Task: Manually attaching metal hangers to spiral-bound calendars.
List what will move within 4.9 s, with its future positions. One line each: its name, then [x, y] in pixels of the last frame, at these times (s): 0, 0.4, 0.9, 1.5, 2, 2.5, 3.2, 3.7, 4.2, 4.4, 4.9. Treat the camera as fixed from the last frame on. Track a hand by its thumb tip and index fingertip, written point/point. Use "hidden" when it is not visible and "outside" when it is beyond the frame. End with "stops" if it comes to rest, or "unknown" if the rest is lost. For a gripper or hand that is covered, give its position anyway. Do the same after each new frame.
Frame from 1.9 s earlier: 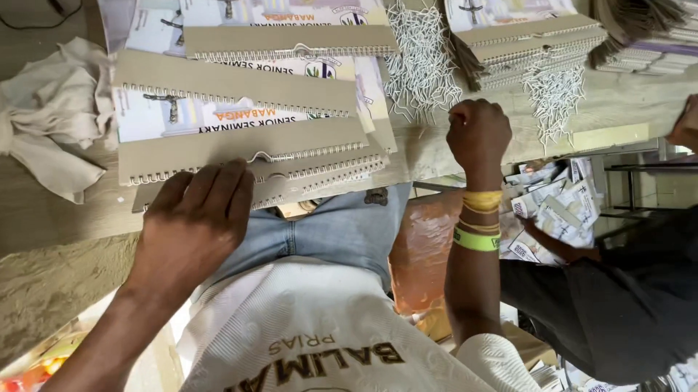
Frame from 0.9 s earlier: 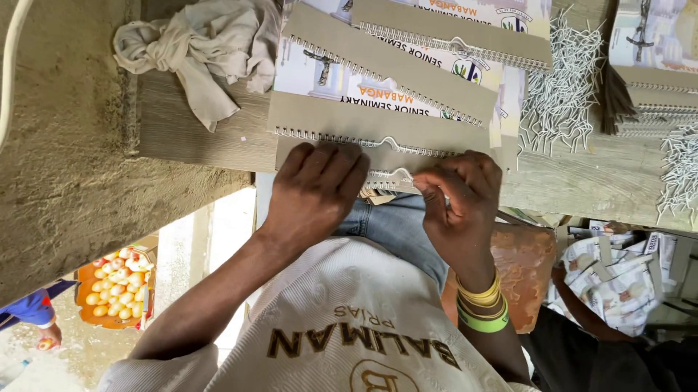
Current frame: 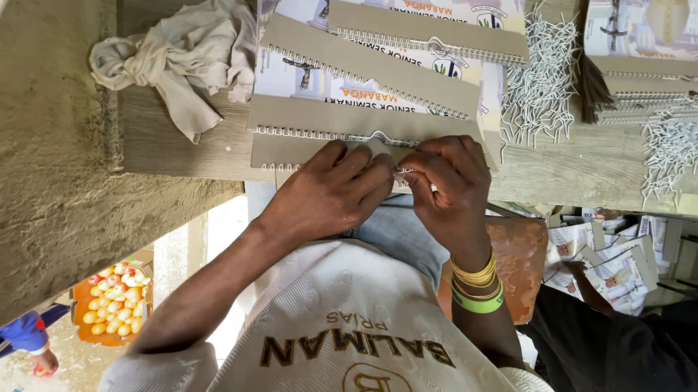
spiral-bound calendar: [371, 159] [377, 157] [379, 159] [372, 164] [447, 168] [425, 154] [430, 144] [383, 153] stops
spiral-bound calendar: [409, 180] [409, 180] [409, 180] [409, 180] [409, 180] [409, 180] [409, 180] [394, 172] [388, 170] [374, 171] [368, 168]
white wire hanger: [395, 171] [398, 168] [394, 168] [395, 169] [384, 172] [412, 150] [410, 152] [402, 168] stops
white wire hanger: hidden hidden hidden hidden hidden [507, 155] [509, 165] [435, 174] [392, 176] [363, 175] [378, 178]
left hand: [375, 168]/[377, 175] [383, 169]/[383, 170] [373, 161]/[380, 176] [388, 149]/[380, 167] [372, 173]/[374, 179] [397, 146]/[392, 155] [364, 132]/[380, 133] [366, 176]/[369, 180] [356, 173]/[368, 173] [339, 170]/[346, 171] [370, 173]/[368, 183]
right hand: [398, 162]/[402, 166] [401, 159]/[404, 163] [403, 159]/[403, 166] [405, 154]/[408, 166] [448, 179]/[477, 164] [514, 158]/[515, 163] [524, 163]/[532, 160] [455, 175]/[449, 176] [412, 178]/[407, 183] [381, 181]/[375, 183] [387, 168]/[386, 175]

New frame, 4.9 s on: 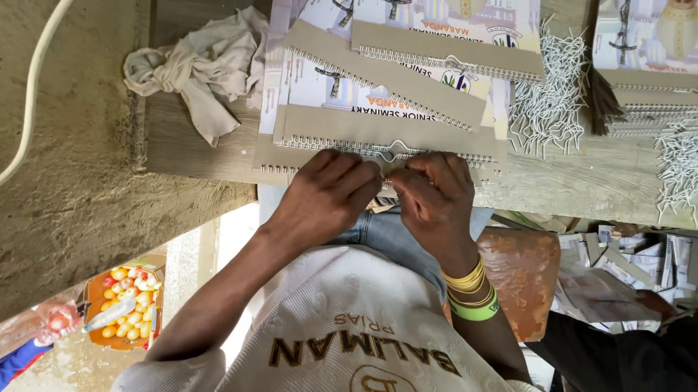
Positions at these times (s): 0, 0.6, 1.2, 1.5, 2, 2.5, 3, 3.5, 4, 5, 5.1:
spiral-bound calendar: [447, 29] [447, 29] [447, 29] [447, 29] [447, 29] [447, 29] outside outside outside stops
spiral-bound calendar: [384, 73] [384, 73] [384, 73] [384, 73] [384, 73] [384, 73] [441, 36] [440, 18] [439, 46] stops
spiral-bound calendar: [388, 125] [388, 125] [388, 125] [388, 125] [388, 125] [388, 125] [432, 66] [444, 36] [429, 61] stops
spiral-bound calendar: [384, 148] [384, 148] [384, 148] [384, 148] [384, 148] [384, 148] [418, 66] [438, 35] [426, 69] stops
spiral-bound calendar: [373, 167] [370, 165] [375, 162] [377, 160] [399, 168] [432, 163] [414, 112] [432, 57] [421, 77] stops
spiral-bound calendar: hidden hidden hidden hidden hidden [388, 166] [388, 166] [388, 166] [410, 92] [413, 96] [416, 93]
white wire hanger: [384, 179] [383, 168] [387, 165] [401, 161] [397, 176] [434, 171] [432, 118] [475, 45] [466, 58] [451, 82] [451, 82]
white wire hanger: hidden hidden hidden hidden hidden hidden hidden hidden [562, 145] [502, 118] [480, 108]
left hand: [376, 174]/[374, 184] [356, 170]/[365, 179] [364, 162]/[370, 169] [386, 162]/[383, 171] [362, 157]/[368, 159] [355, 8]/outside outside [420, 126]/[429, 121] [396, 94]/[411, 87] [393, 100]/[397, 104] [393, 94]/[395, 105]
right hand: [393, 170]/[391, 176] [383, 170]/[384, 176] [388, 165]/[389, 172] [390, 164]/[398, 177] [470, 160]/[426, 178] [473, 162]/[494, 195] [470, 99]/[466, 114] [502, 38]/[501, 56] [546, 148]/[544, 143] [512, 130]/[507, 120] [489, 119]/[479, 113]

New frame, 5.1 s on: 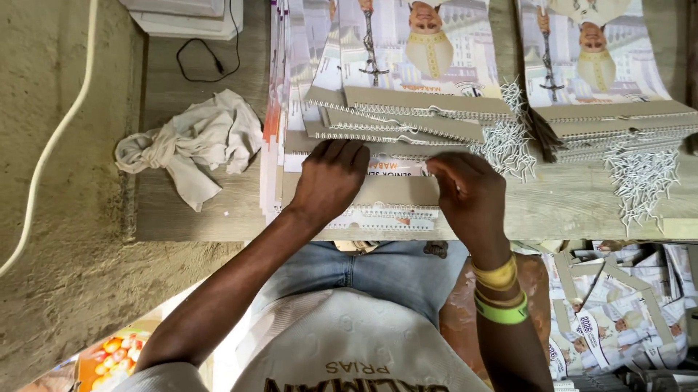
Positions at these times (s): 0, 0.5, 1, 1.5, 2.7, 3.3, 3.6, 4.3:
spiral-bound calendar: [376, 150] [372, 153] [364, 145] [367, 135] [368, 133] [364, 146] [373, 129] [373, 128]
white wire hanger: [420, 164] [375, 156] [355, 158] [380, 141] [384, 142] [397, 142] stops
left hand: [353, 156]/[356, 165] [350, 156]/[357, 159] [340, 141]/[347, 148] [375, 148]/[376, 149] [376, 133]/[374, 142] [381, 166]/[388, 149] [388, 159]/[396, 142] [379, 162]/[395, 140]
right hand: [435, 170]/[425, 166] [395, 159]/[391, 162] [371, 155]/[368, 160] [385, 145]/[387, 146] [390, 142]/[393, 142] [501, 151]/[502, 147] [476, 185]/[480, 184] [477, 185]/[483, 185]

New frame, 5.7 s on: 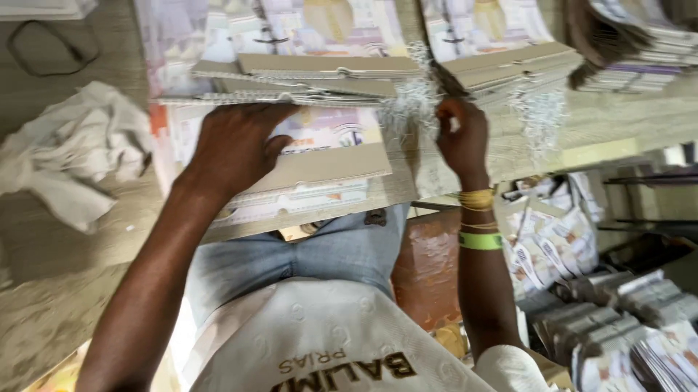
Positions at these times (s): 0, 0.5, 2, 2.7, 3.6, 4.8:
spiral-bound calendar: [270, 101] [278, 140] stops
spiral-bound calendar: [303, 163] [312, 170] [295, 164] [298, 163] [301, 165] [285, 163]
white wire hanger: [445, 118] [324, 151] [282, 179] [304, 167] [303, 164] [317, 167]
left hand: [288, 139]/[300, 107] [285, 197]/[284, 172] [242, 175]/[246, 181] [287, 162]/[291, 172] [280, 159]/[289, 168] [314, 168]/[302, 166]
right hand: [443, 117]/[440, 116] [340, 146]/[335, 147] [302, 177]/[300, 184] [307, 164]/[311, 163] [309, 159]/[311, 161] [319, 164]/[317, 161]

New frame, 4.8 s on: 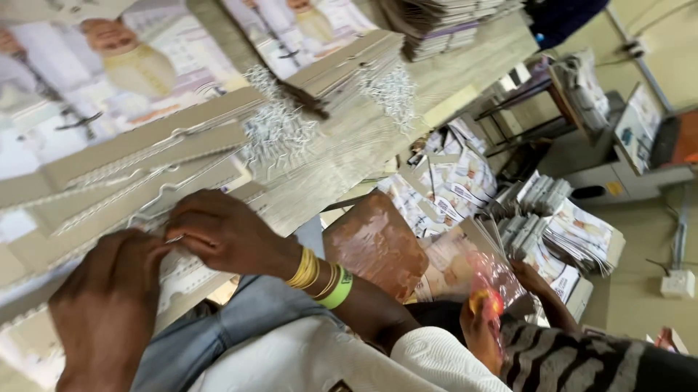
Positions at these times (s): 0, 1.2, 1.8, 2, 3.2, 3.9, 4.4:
spiral-bound calendar: [153, 240] [150, 239] [142, 241] [138, 237] [116, 222] [125, 231] [117, 238]
spiral-bound calendar: hidden hidden hidden hidden [152, 245] [146, 248] [140, 255]
white wire hanger: [172, 238] [147, 244] [148, 242] [148, 242] [118, 218] [98, 248] [98, 248]
white wire hanger: hidden hidden hidden [309, 157] [345, 140] [175, 239] [172, 249]
left hand: [167, 242]/[156, 245] [119, 248]/[112, 276] [125, 253]/[126, 254] [123, 248]/[123, 255] [97, 221]/[97, 228] [124, 277]/[134, 267] [108, 277]/[121, 281]
right hand: [175, 234]/[171, 233] [162, 232]/[159, 226] [257, 191]/[244, 187] [316, 147]/[314, 139] [346, 147]/[342, 147] [196, 228]/[190, 237] [188, 236]/[186, 241]

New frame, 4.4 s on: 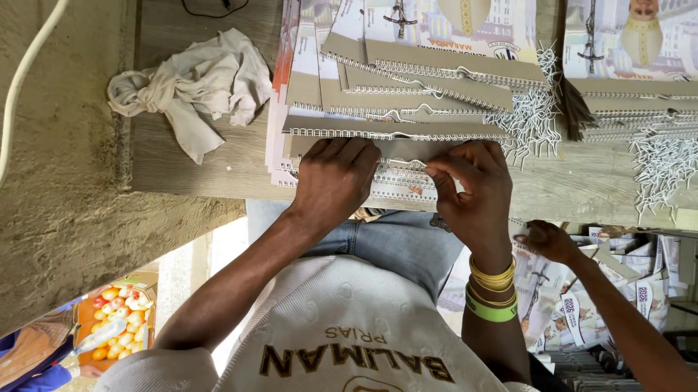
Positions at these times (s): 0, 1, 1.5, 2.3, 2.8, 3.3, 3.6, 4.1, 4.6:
spiral-bound calendar: [393, 128] [389, 125] [391, 119] [395, 117] [392, 114] [397, 115] [403, 118] [412, 125] [409, 118]
spiral-bound calendar: [393, 151] [387, 148] [394, 143] [391, 140] [391, 139] [395, 138] [395, 131] [404, 133] [405, 125]
white wire hanger: [414, 163] [395, 157] [411, 160] [415, 154] [421, 153] [431, 151] [426, 138] [416, 134] [416, 134]
white wire hanger: hidden hidden hidden hidden hidden hidden hidden [530, 163] [549, 160]
left hand: [366, 151]/[369, 160] [353, 141]/[355, 151] [403, 157]/[401, 166] [402, 142]/[404, 143] [417, 142]/[407, 150] [430, 148]/[418, 149] [455, 181]/[445, 193] [428, 153]/[433, 139] [416, 153]/[427, 132]
right hand: [432, 163]/[430, 166] [415, 157]/[407, 161] [409, 155]/[415, 156] [416, 148]/[417, 148] [420, 147]/[430, 139] [424, 145]/[429, 143] [445, 136]/[447, 131] [527, 167]/[529, 169] [541, 163]/[541, 164]

